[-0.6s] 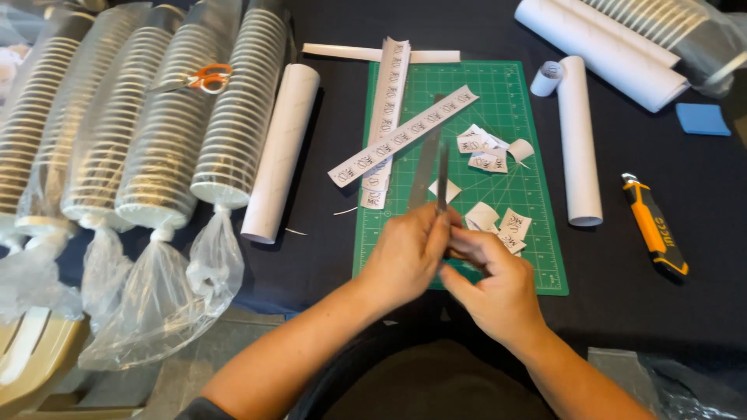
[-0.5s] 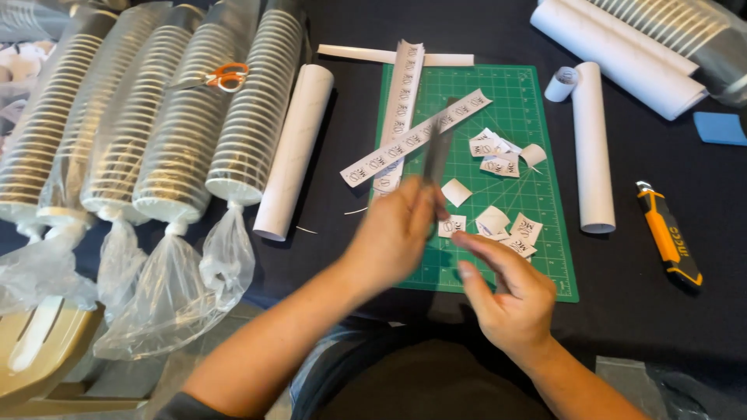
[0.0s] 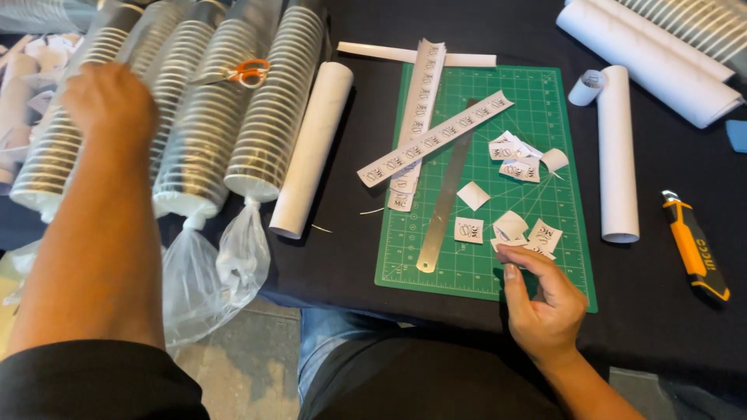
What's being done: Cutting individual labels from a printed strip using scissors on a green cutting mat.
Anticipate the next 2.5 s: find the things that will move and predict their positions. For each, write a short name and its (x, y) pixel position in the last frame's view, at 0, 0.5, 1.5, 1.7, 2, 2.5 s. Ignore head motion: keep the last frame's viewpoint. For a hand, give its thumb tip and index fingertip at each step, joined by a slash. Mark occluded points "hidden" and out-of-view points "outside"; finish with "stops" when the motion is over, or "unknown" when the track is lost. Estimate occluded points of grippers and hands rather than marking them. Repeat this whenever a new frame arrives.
orange and white scissors: (235, 75) (235, 75) (488, 264) (507, 283) (533, 288) (592, 283)
left hand: (127, 86)/(112, 84) (137, 95)/(119, 99) (483, 249)/(465, 243) (510, 262)/(500, 255) (539, 259)/(541, 247) (467, 240)/(475, 233)
right hand: (509, 266)/(507, 252) (513, 261)/(508, 252) (520, 269)/(501, 257) (512, 301)/(506, 275) (524, 308)/(522, 284) (581, 306)/(555, 270)

